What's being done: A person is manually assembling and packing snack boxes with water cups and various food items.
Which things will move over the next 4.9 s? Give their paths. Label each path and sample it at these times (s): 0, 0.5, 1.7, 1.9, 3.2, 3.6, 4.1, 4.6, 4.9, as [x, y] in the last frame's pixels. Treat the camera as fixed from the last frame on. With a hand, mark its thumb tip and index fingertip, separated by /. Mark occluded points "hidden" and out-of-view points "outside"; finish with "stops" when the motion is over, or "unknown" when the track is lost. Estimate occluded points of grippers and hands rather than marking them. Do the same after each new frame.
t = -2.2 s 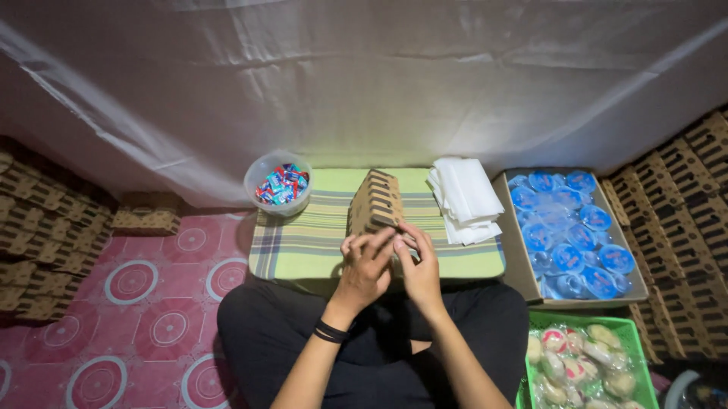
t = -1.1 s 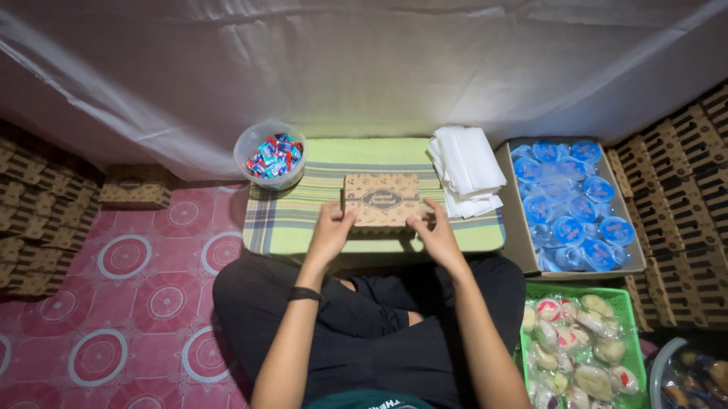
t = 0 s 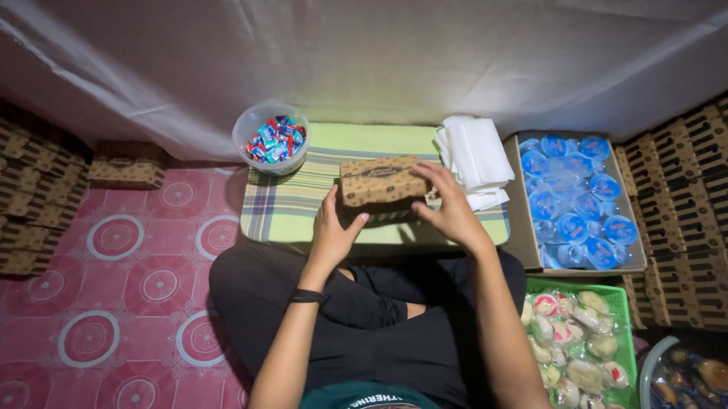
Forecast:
white paper napkin: [478, 150] [478, 150] [484, 151] [481, 153] [406, 202] [381, 210] [388, 214] [391, 204] [389, 198]
left hand: [368, 215]/[336, 185] [370, 227]/[347, 200] [356, 215]/[352, 201] [356, 216]/[353, 203] [396, 219]/[401, 206] [388, 217]/[376, 217] [384, 211]/[384, 225] [366, 216]/[362, 220] [366, 218]/[364, 222]
right hand: [416, 208]/[412, 166] [421, 137]/[423, 127] [482, 185]/[483, 179] [483, 183]/[495, 172] [445, 219]/[439, 218] [409, 224]/[417, 210] [389, 247]/[392, 224] [419, 204]/[422, 196] [413, 194]/[417, 184]

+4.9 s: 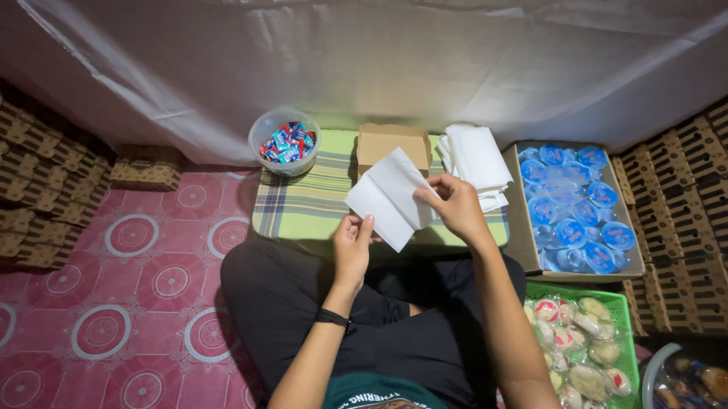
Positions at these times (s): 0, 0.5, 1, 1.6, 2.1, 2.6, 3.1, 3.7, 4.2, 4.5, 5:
left hand: [371, 217]/[369, 221] [370, 214]/[373, 213] [377, 215]/[373, 211] [374, 215]/[372, 212] [380, 222]/[381, 223] [375, 221]/[379, 225] [383, 221]/[384, 220] [417, 228]/[401, 198] [407, 226]/[394, 205] stops
right hand: [417, 194]/[420, 185] [423, 192]/[421, 190] [414, 200]/[416, 177] [416, 190]/[420, 170] [415, 174]/[411, 158] [409, 181]/[404, 167] [406, 183]/[399, 170] [406, 179]/[400, 174] [404, 176]/[397, 167] [410, 175]/[405, 169] [404, 196]/[397, 185]

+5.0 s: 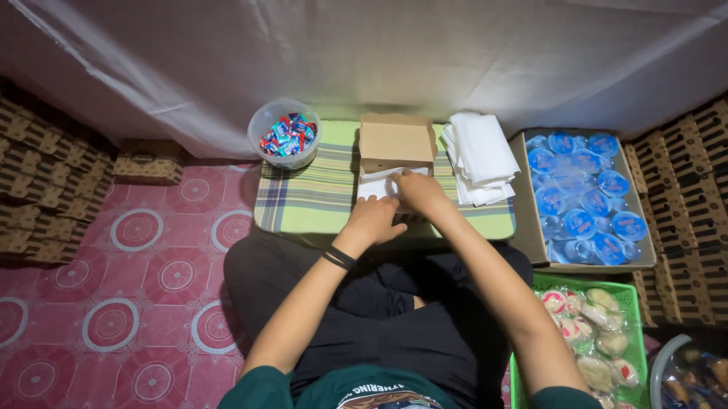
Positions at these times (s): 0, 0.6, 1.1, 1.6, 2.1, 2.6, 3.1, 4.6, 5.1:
sealed water cup with blue lid: hidden hidden hidden hidden [572, 225] [579, 226] [578, 229] [395, 221] [388, 181]
left hand: [402, 225]/[391, 206] [391, 196]/[386, 172] [391, 192]/[384, 175] [339, 182]/[341, 169] [318, 191]/[316, 182] [319, 192]/[319, 184] [319, 189]/[319, 182] [387, 220]/[392, 203] [357, 199]/[352, 191]
right hand: [404, 192]/[397, 181] [402, 183]/[399, 180] [402, 183]/[398, 174] [549, 194]/[548, 184] [537, 233]/[554, 211] [565, 230]/[577, 211] [601, 206]/[579, 201] [390, 231]/[403, 205] [380, 185]/[401, 160]

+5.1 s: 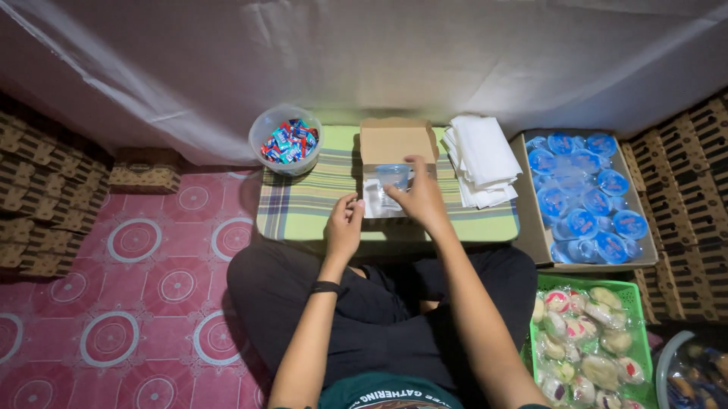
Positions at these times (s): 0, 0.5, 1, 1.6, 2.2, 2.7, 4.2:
sealed water cup with blue lid: [392, 185] [379, 194] stops
thin clear drinking straw: hidden hidden hidden hidden hidden [592, 212] [409, 178]
right hand: [385, 190]/[406, 164] [374, 201]/[387, 180] [382, 198]/[396, 176] [569, 211]/[573, 207] [560, 220]/[569, 210] [585, 209]/[587, 205] [419, 177]/[417, 182]

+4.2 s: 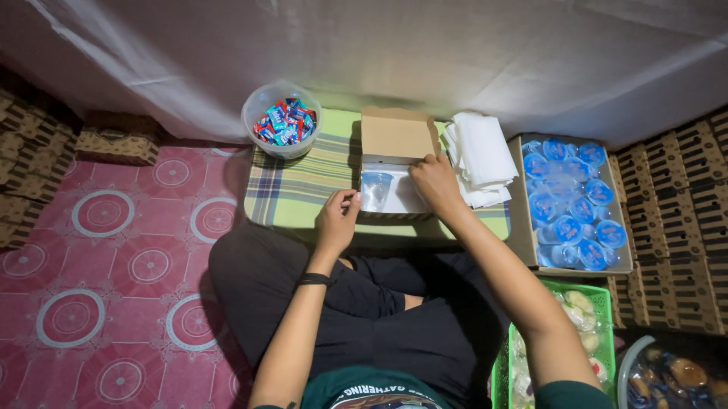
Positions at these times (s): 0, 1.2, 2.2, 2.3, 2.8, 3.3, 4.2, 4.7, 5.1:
small blue and red wrapped candy: hidden hidden hidden hidden hidden [285, 102] [395, 180] [381, 180] [386, 170]
left hand: [360, 195]/[356, 195] [361, 194]/[358, 193] [358, 191]/[356, 188] [344, 177]/[345, 175] [294, 118]/[291, 106] [295, 110]/[290, 108] [394, 193]/[391, 185] [372, 186]/[365, 176] [366, 176]/[358, 165]
right hand: [417, 170]/[415, 175] [432, 175]/[431, 171] [440, 191]/[435, 189] [440, 191]/[436, 189] [441, 191]/[437, 191] [443, 191]/[438, 191] [401, 189]/[401, 179] [397, 186]/[390, 180] [413, 171]/[398, 166]

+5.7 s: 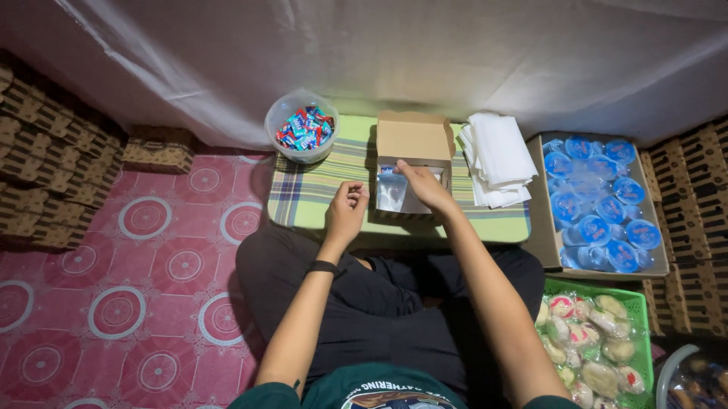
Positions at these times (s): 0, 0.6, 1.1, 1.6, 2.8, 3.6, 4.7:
plastic-wrapped white bun with brown topping: hidden hidden hidden hidden [568, 324] [459, 211] [406, 209]
left hand: [367, 195]/[362, 187] [369, 196]/[366, 188] [388, 211]/[373, 185] [386, 214]/[372, 183] [383, 214]/[369, 182] [389, 212]/[379, 192] [391, 192]/[397, 188]
right hand: [397, 160]/[395, 174] [414, 163]/[411, 171] [448, 188]/[448, 180] [445, 187]/[445, 180] [549, 316]/[565, 313] [458, 221]/[462, 201] [428, 191]/[423, 192]

